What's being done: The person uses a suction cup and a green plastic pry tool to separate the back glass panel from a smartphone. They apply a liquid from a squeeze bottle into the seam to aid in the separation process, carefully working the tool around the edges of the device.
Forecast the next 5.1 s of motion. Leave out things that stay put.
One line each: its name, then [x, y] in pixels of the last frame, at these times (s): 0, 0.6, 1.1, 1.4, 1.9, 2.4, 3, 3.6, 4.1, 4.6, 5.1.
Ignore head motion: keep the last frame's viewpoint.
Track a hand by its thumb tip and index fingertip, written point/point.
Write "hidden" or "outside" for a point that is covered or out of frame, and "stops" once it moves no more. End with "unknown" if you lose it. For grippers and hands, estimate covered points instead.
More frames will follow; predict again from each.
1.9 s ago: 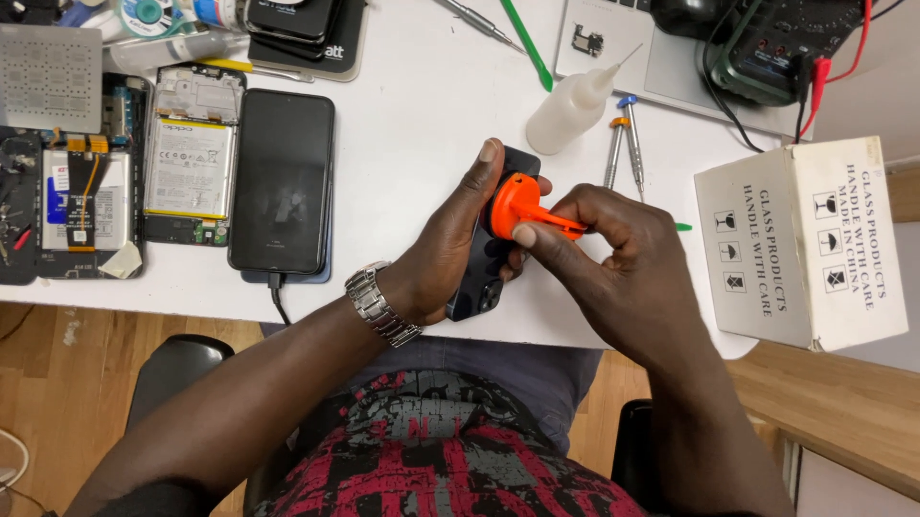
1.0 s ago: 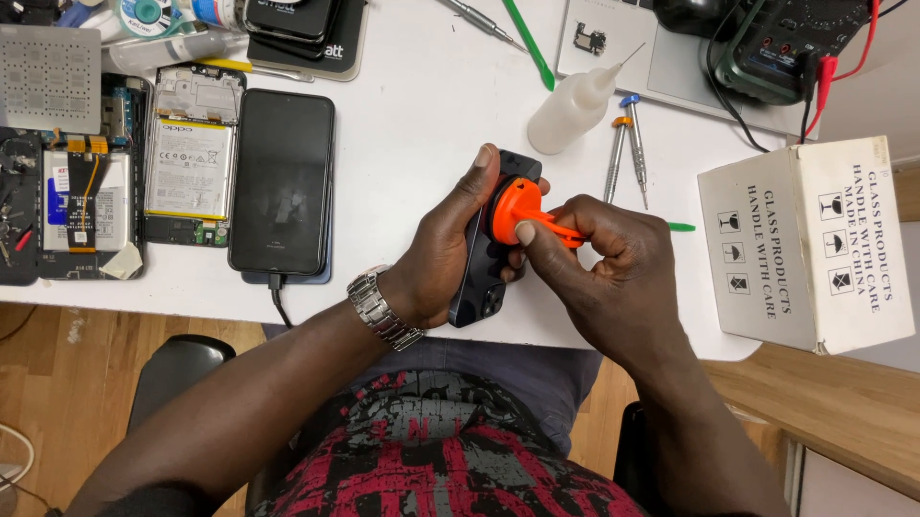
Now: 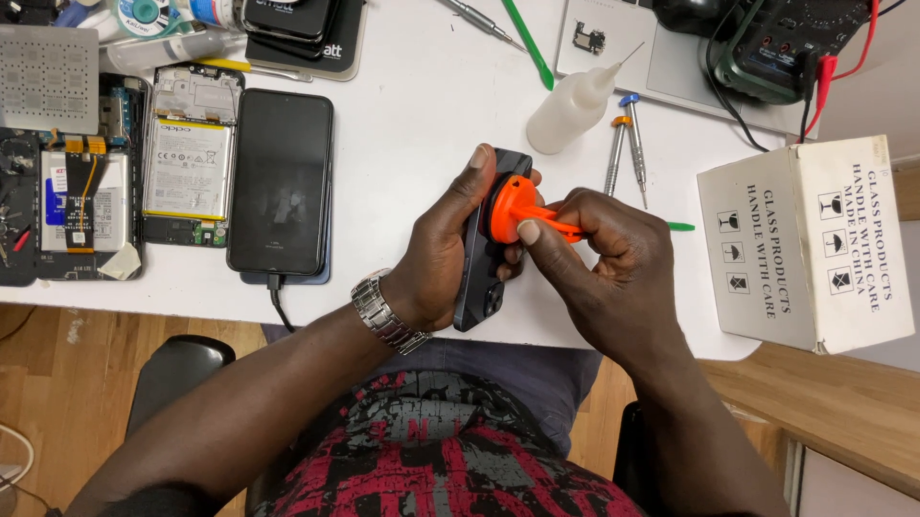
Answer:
dark blue smartphone: [487, 241] [484, 243] [478, 249] [474, 247] [482, 245] [483, 243] [480, 242] [483, 216] [479, 201] stops
orange suction cup: [522, 213] [519, 220] [497, 224] [496, 219] [516, 219] [516, 216] [511, 213] [512, 186] [511, 167] stops
translucent squeeze bottle: [568, 112] [568, 112] [568, 112] [568, 112] [568, 112] [568, 112] [568, 112] [591, 96] [522, 286] [524, 301] [528, 307]
left hand: [474, 150]/[545, 181] [478, 154]/[540, 183] [486, 155]/[517, 225] [482, 152]/[502, 233] [476, 150]/[543, 183] [476, 153]/[541, 176] [474, 148]/[524, 176] [459, 126]/[515, 144] [446, 128]/[497, 124] [450, 136]/[506, 124] [450, 136]/[506, 125]
right hand: [527, 225]/[534, 246] [572, 213]/[565, 236] [514, 197]/[491, 145] [508, 206]/[526, 220] [512, 221]/[542, 248] [512, 217]/[546, 249] [506, 219]/[538, 233] [558, 109]/[601, 59] [497, 307]/[514, 243] [498, 314]/[508, 251] [503, 317]/[509, 258]

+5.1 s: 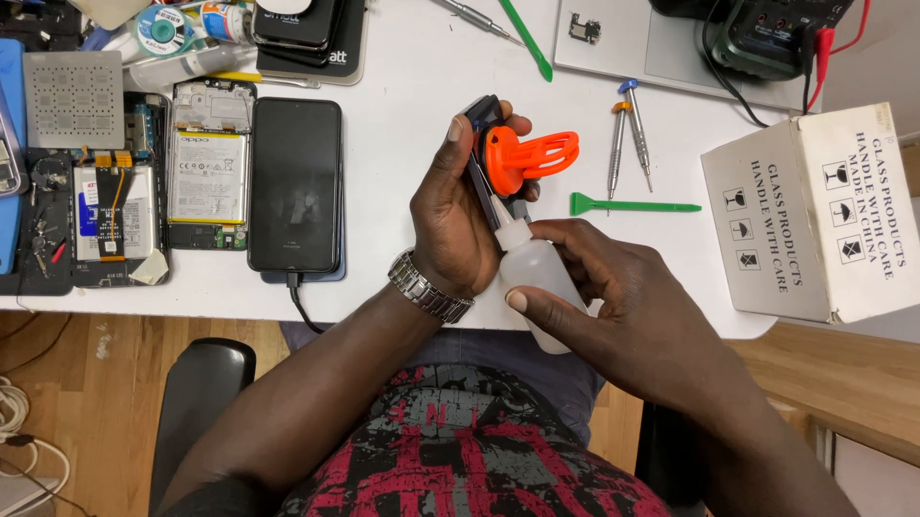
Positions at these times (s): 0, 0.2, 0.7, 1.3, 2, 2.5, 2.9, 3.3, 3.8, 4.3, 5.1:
dark blue smartphone: [492, 187] [492, 186] [496, 192] [500, 199] [500, 196] [494, 198] [493, 198] [492, 198] [501, 200] [526, 236] [508, 231]
orange suction cup: [519, 158] [520, 158] [521, 162] [521, 168] [519, 164] [514, 163] [514, 165] [514, 164] [510, 169] [553, 224] [530, 197]
translucent squeeze bottle: [539, 286] [541, 286] [550, 298] [555, 314] [551, 317] [543, 317] [543, 319] [546, 300] [574, 215] [585, 80] [505, 98]
left hand: [456, 125]/[508, 114] [456, 124]/[508, 114] [456, 128]/[512, 118] [457, 130]/[514, 119] [455, 130]/[510, 119] [449, 132]/[505, 121] [449, 133]/[504, 121] [450, 132]/[505, 120] [454, 125]/[513, 123] [495, 153]/[582, 166] [497, 139]/[549, 155]
right hand: [516, 297]/[518, 241] [519, 299]/[520, 246] [521, 314]/[528, 257] [527, 330]/[536, 271] [521, 333]/[532, 269] [514, 331]/[529, 269] [514, 333]/[531, 271] [526, 324]/[547, 248] [535, 263]/[578, 171] [565, 115]/[579, 44] [532, 137]/[512, 147]

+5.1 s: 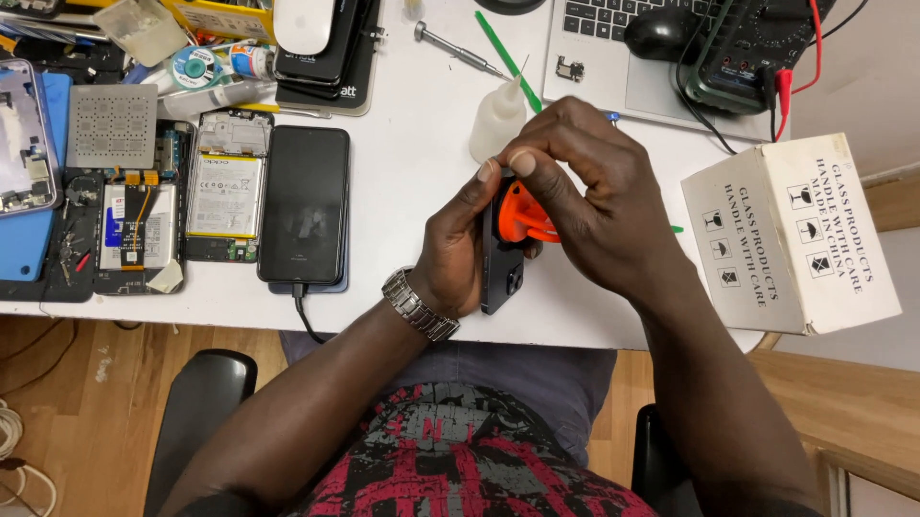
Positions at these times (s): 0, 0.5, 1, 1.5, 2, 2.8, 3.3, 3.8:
dark blue smartphone: [500, 244] [512, 251] [510, 256] [508, 251] [498, 232] [500, 233] [475, 214] [453, 205]
orange suction cup: [520, 214] [548, 231] [553, 236] [542, 229] [518, 204] [519, 205] [492, 184] [466, 169]
green wide-tipped pry tool: [676, 228] [676, 228] [676, 228] [676, 228] [676, 228] [676, 228] [597, 226] [528, 291]
left hand: [489, 161]/[538, 177] [516, 176]/[553, 193] [526, 181]/[553, 200] [517, 176]/[555, 182] [472, 154]/[529, 163] [470, 155]/[520, 156] [429, 155]/[482, 144] [413, 171]/[417, 140]
right hand: [517, 155]/[501, 166] [509, 117]/[532, 178] [489, 116]/[563, 172] [496, 115]/[554, 165] [523, 213]/[552, 203] [517, 216]/[552, 205] [603, 230]/[605, 225] [532, 274]/[512, 229]

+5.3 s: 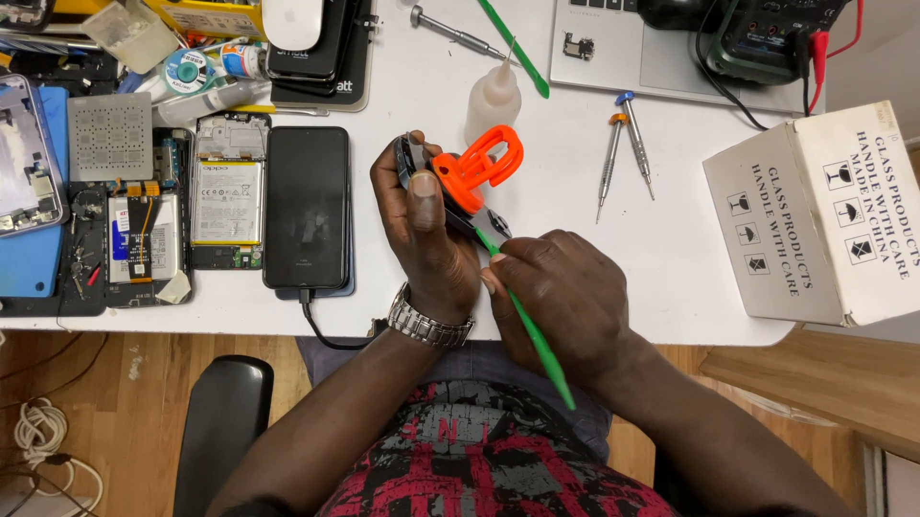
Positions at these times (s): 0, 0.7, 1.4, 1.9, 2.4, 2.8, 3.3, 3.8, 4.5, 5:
dark blue smartphone: [454, 205] [460, 210] [458, 210] [447, 203] [447, 200] [467, 216] [490, 229] [491, 224] stops
orange suction cup: [473, 171] [479, 171] [475, 169] [455, 172] [453, 170] [483, 176] [514, 188] stops
green wide-tipped pry tool: [525, 319] [483, 333] [493, 334] [456, 335] [532, 301] [619, 244] [590, 209] [590, 215] [598, 239] [597, 246]
left hand: [427, 185]/[416, 143] [433, 184]/[413, 144] [426, 185]/[408, 144] [392, 180]/[413, 141] [385, 164]/[423, 128] [422, 135]/[479, 142] [469, 135]/[509, 162] [467, 138]/[511, 147] [471, 138]/[513, 146] [468, 137]/[505, 133]
right hand: [487, 273]/[490, 264] [471, 280]/[466, 269] [475, 282]/[473, 269] [442, 291]/[449, 257] [491, 291]/[482, 266] [586, 236]/[568, 246] [578, 197]/[560, 210] [573, 195]/[556, 243] [573, 226]/[557, 238] [575, 230]/[559, 248]

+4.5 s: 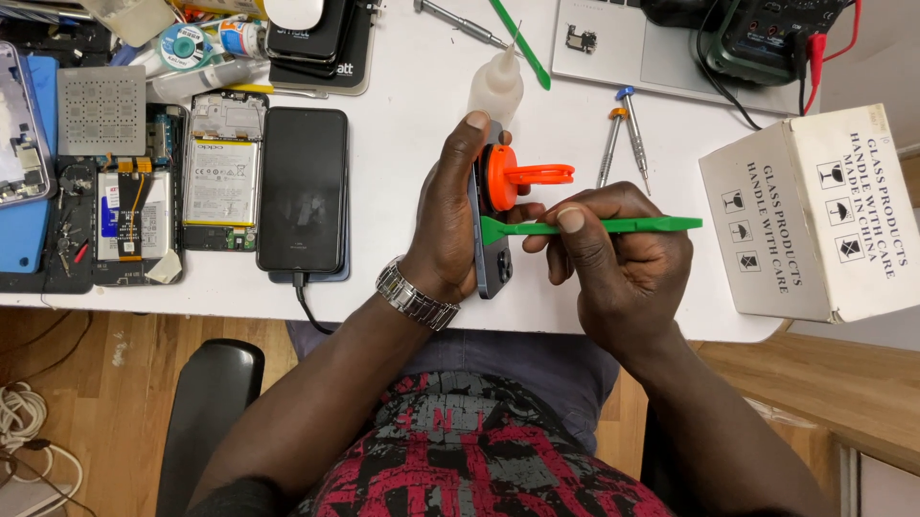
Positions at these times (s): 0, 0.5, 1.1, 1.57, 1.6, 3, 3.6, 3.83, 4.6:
dark blue smartphone: [490, 211] [491, 211] [482, 209] [482, 209] [483, 210] [482, 228] [492, 238] [492, 236] [426, 180]
orange suction cup: [516, 175] [516, 175] [511, 172] [513, 185] [514, 187] [559, 177] [570, 174] [570, 173] hidden
green wide-tipped pry tool: [592, 227] [591, 234] [592, 219] [609, 243] [625, 245] [581, 157] [590, 132] [582, 130] [518, 76]
left hand: [470, 123]/[510, 135] [467, 121]/[503, 122] [449, 119]/[489, 138] [448, 119]/[487, 140] [450, 120]/[489, 140] [493, 151]/[532, 147] [518, 166]/[550, 167] [520, 168]/[553, 166] [353, 109]/[427, 96]
right hand: [568, 212]/[552, 225] [570, 217]/[554, 235] [543, 217]/[527, 229] [570, 227]/[557, 230] [582, 229]/[568, 228] [524, 163]/[530, 152] [536, 146]/[542, 140] [524, 138]/[535, 132] [480, 127]/[480, 62]

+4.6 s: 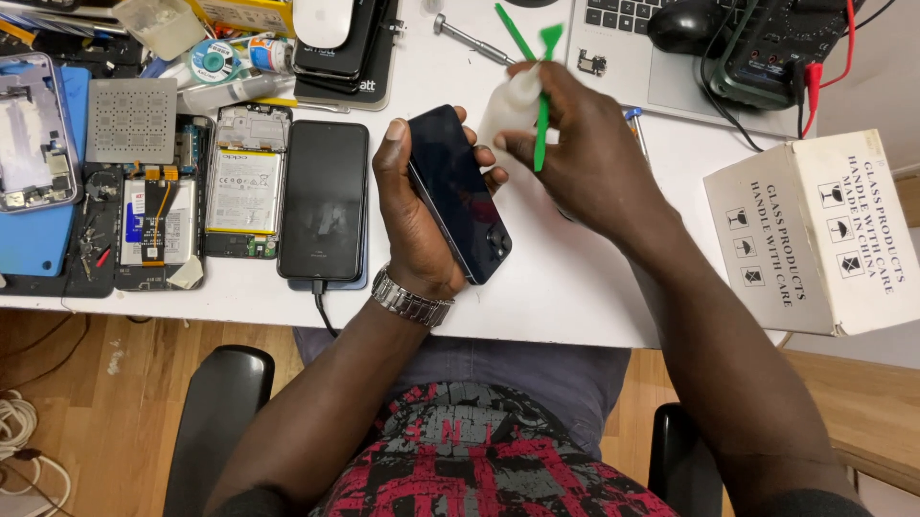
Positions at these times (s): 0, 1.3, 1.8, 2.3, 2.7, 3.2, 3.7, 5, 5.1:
translucent squeeze bottle: [510, 112] [532, 303] [539, 309] [543, 313] [541, 311] [538, 311] [542, 320] stops
green wide-tipped pry tool: [545, 98] [555, 286] [564, 294] [568, 298] [567, 298] [563, 296] [569, 308] stops
left hand: [394, 125]/[459, 114] [408, 146]/[450, 115] [404, 143]/[446, 113] [403, 144]/[446, 115] [408, 147]/[449, 116] [408, 148]/[452, 118] [392, 143]/[441, 116] [388, 149]/[443, 120] [392, 150]/[446, 121]
right hand: [506, 144]/[510, 84] [506, 337]/[510, 268] [513, 344]/[515, 276] [516, 348]/[516, 282] [517, 350]/[520, 276] [512, 349]/[516, 276] [518, 358]/[522, 287] stops

